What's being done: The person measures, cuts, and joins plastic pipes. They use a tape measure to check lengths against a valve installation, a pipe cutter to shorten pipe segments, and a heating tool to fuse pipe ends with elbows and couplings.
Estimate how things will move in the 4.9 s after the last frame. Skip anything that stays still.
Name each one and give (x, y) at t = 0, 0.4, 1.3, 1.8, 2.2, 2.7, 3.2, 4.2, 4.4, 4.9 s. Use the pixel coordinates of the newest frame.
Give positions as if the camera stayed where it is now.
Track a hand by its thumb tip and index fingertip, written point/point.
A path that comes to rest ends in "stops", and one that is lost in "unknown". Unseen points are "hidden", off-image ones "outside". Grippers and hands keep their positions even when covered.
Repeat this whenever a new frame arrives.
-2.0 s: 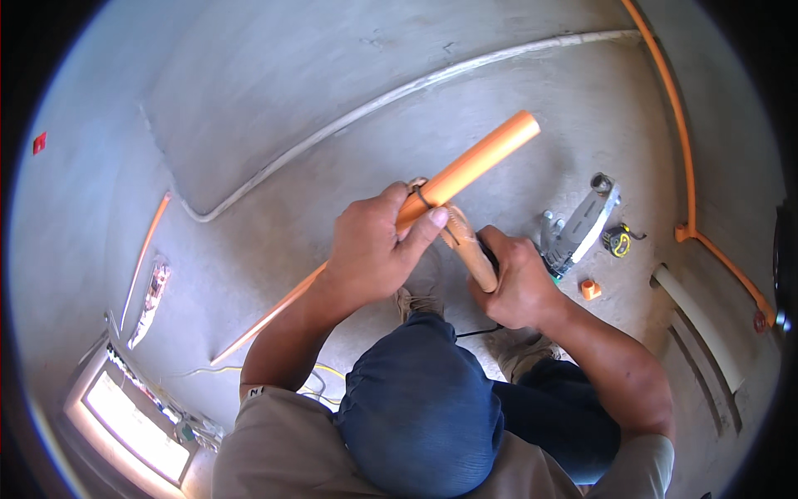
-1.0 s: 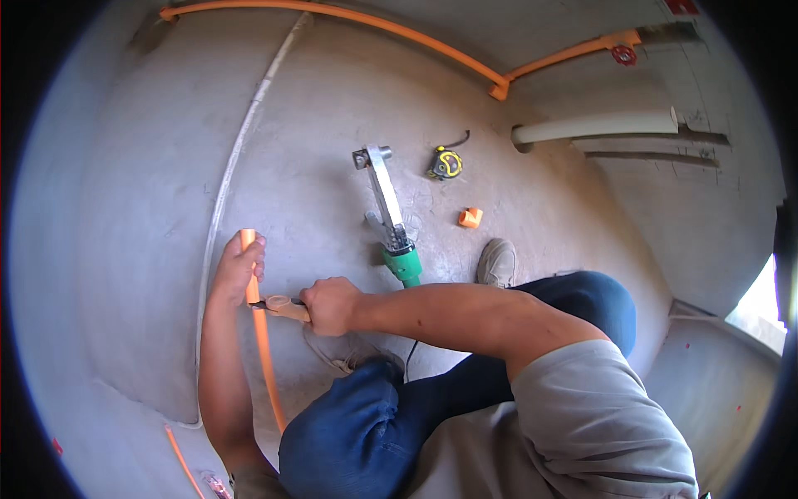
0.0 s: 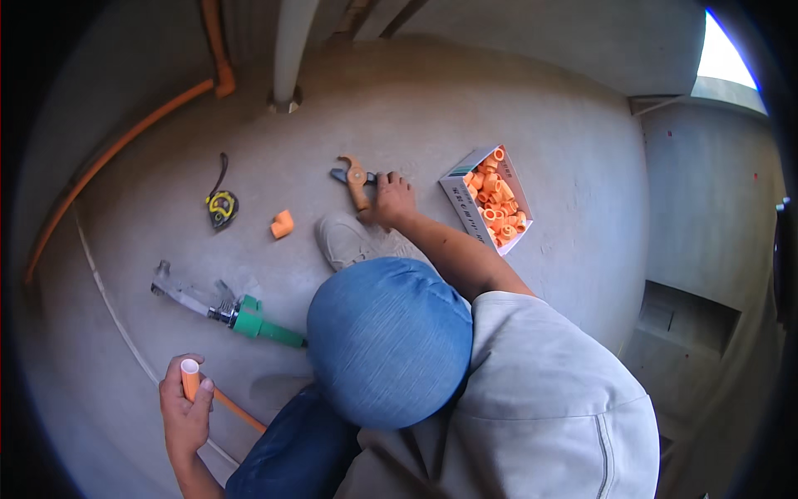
short orange pipe piece: (191, 380) (146, 250) (99, 238) (141, 318) (162, 320) (177, 306) (177, 305) stops
orange elbow fitting: hidden hidden hidden (232, 170) (176, 240) (185, 242) stops
left hand: (207, 376)/(199, 358) (157, 238)/(163, 255) (117, 229)/(120, 228) (154, 318)/(156, 309) (165, 323)/(161, 320) (176, 310)/(174, 310) (180, 308)/(180, 317) stops
right hand: (365, 212)/(381, 177) (484, 178)/(485, 173) (486, 182)/(486, 172) (229, 200)/(235, 174) (181, 256)/(183, 240) (191, 252)/(184, 243) (188, 258)/(184, 247) stops

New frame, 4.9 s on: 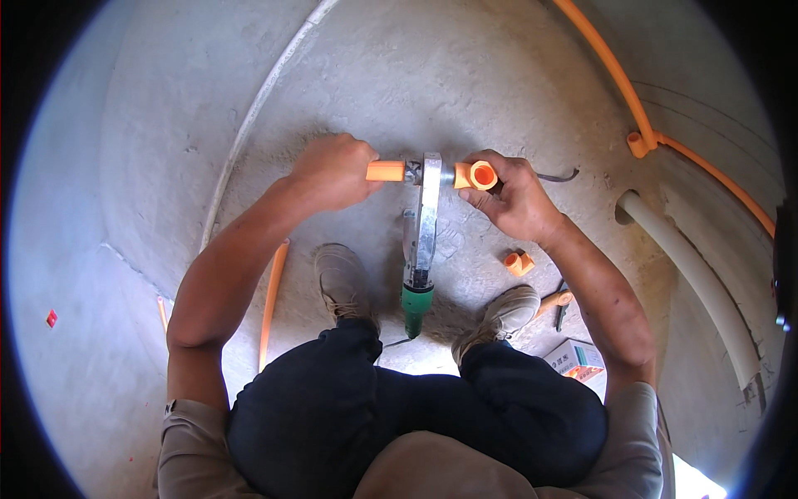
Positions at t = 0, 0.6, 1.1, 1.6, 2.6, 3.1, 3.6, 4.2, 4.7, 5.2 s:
left hand: (372, 180)/(361, 172) (376, 177)/(364, 169) (375, 178)/(365, 166) (376, 175)/(368, 164) (378, 174)/(371, 162) (379, 175)/(373, 161) (379, 173)/(374, 160) (378, 179)/(367, 168) (384, 180)/(364, 176) (376, 176)/(364, 175)

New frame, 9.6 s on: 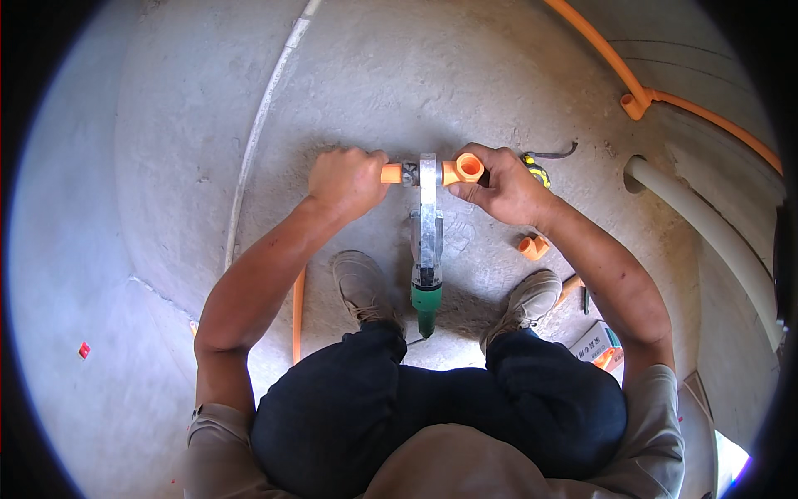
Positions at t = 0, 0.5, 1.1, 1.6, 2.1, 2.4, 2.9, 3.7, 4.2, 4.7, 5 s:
left hand: (381, 172)/(374, 166) (383, 182)/(372, 174) (383, 178)/(373, 177) (383, 178)/(375, 172) (382, 178)/(375, 171) (382, 175)/(372, 172) (386, 188)/(372, 185) stops

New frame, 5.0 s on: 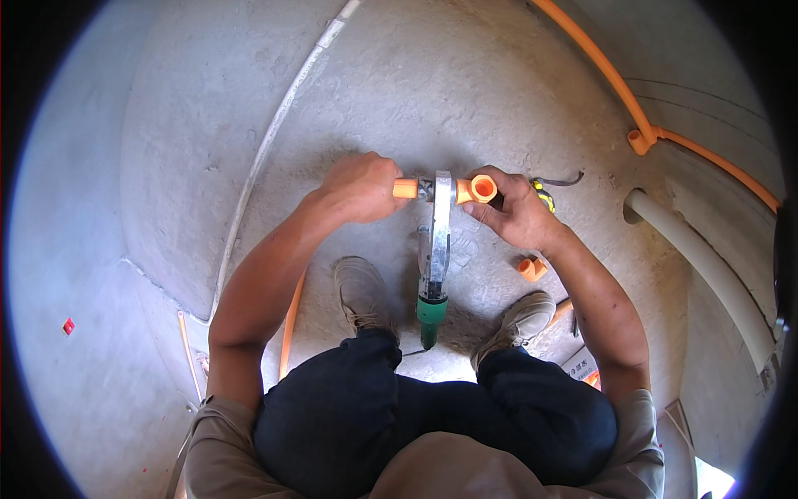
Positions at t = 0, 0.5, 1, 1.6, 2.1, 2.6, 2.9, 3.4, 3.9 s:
short orange pipe piece: (399, 188) (399, 189) (398, 188) (397, 189) (366, 197) (412, 330) (412, 325) (418, 331) (479, 325)
orange elbow fitting: (478, 188) (477, 189) (477, 188) (475, 190) (482, 188) (489, 192) (492, 188) (542, 222) (564, 349)
left hand: (398, 195)/(385, 190) (398, 196)/(386, 192) (397, 196)/(386, 190) (396, 204)/(380, 197) (363, 203)/(356, 193) (415, 337)/(437, 319) (419, 331)/(437, 314) (428, 338)/(434, 322) (489, 330)/(471, 323)
right hand: (468, 207)/(471, 184) (468, 207)/(471, 184) (469, 207)/(472, 183) (464, 202)/(471, 184) (474, 185)/(471, 194) (476, 204)/(483, 181) (482, 188)/(483, 188) (528, 235)/(531, 218) (548, 360)/(555, 332)

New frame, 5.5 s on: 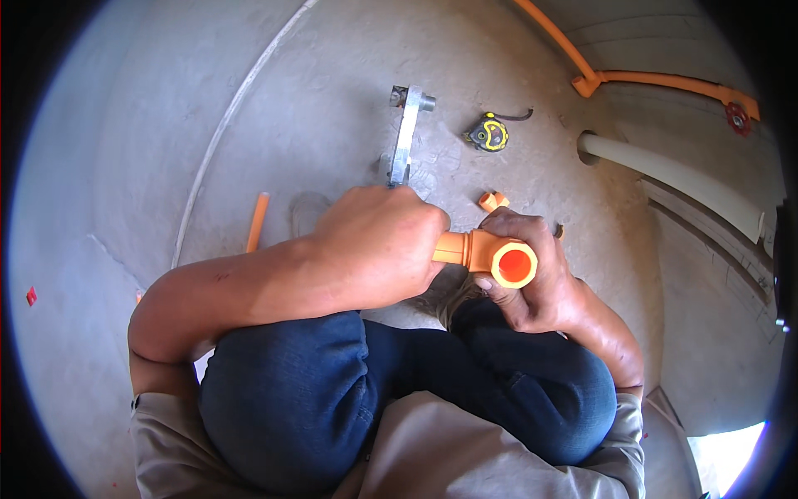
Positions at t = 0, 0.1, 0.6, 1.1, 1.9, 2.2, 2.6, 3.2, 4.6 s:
short orange pipe piece: (443, 248) (444, 244) (448, 243) (446, 243) (429, 219) (434, 133) (475, 133) (520, 183) (323, 57)
orange elbow fitting: (503, 258) (504, 255) (504, 254) (500, 255) (488, 222) (448, 38) (410, 49) (415, 113) (261, 76)
left hand: (426, 259)/(412, 242) (424, 251)/(415, 240) (426, 250)/(419, 236) (425, 248)/(418, 237) (437, 225)/(419, 214) (450, 116)/(471, 113) (363, 26)/(417, 35) (445, 125)/(442, 117) (260, 63)/(268, 64)
right hand: (473, 278)/(494, 230) (473, 275)/(496, 227) (474, 272)/(496, 225) (472, 271)/(494, 226) (475, 242)/(486, 183) (464, 191)/(480, 120) (478, 162)/(467, 157) (522, 204)/(512, 180) (525, 145)/(526, 114)

